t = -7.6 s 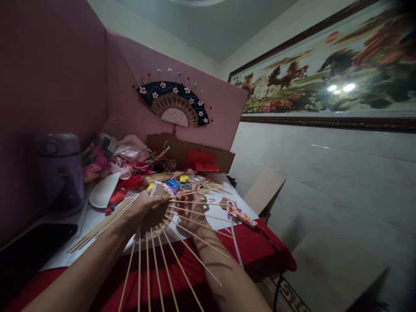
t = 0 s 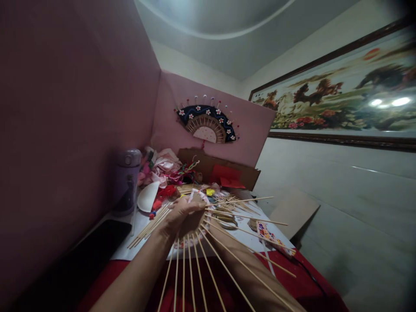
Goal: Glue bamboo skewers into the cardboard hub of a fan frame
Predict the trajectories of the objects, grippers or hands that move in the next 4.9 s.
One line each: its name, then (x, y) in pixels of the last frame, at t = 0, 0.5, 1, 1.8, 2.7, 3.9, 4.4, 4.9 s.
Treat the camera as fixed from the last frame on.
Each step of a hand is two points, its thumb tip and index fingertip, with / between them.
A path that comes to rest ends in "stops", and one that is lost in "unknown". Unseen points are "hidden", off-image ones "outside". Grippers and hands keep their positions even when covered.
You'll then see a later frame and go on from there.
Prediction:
fan frame with cardboard hub and bamboo ribs: hidden (196, 222) (198, 222) (201, 225) (202, 230) stops
bamboo skewer: hidden (241, 199) (241, 201) (238, 209) (239, 216) (236, 215) stops

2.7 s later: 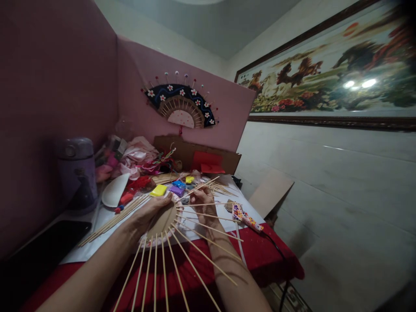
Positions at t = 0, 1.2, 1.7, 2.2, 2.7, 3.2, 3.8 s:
right hand: (195, 190)/(199, 190) (195, 193)/(194, 191) (192, 201)/(194, 195) (188, 200)/(187, 197) (189, 196)/(188, 196) stops

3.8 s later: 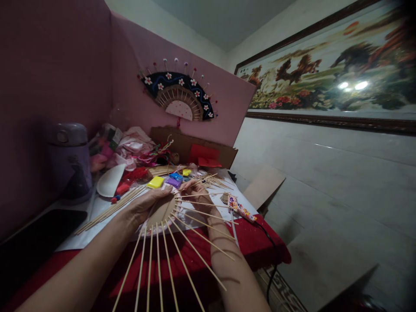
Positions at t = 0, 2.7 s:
left hand: (174, 190)/(175, 194) (168, 191)/(166, 192)
right hand: (187, 187)/(188, 189) (205, 179)/(202, 175)

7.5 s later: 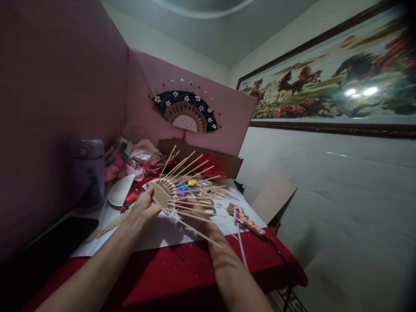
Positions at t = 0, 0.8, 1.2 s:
fan frame with cardboard hub and bamboo ribs: (169, 194) (181, 187) (178, 191)
bamboo skewer: (194, 230) (218, 187) (214, 190)
left hand: (154, 182)/(162, 181) (172, 172)/(175, 172) (170, 180)/(168, 177)
right hand: (182, 210)/(181, 209) (185, 199)/(182, 205) (182, 202)/(181, 208)

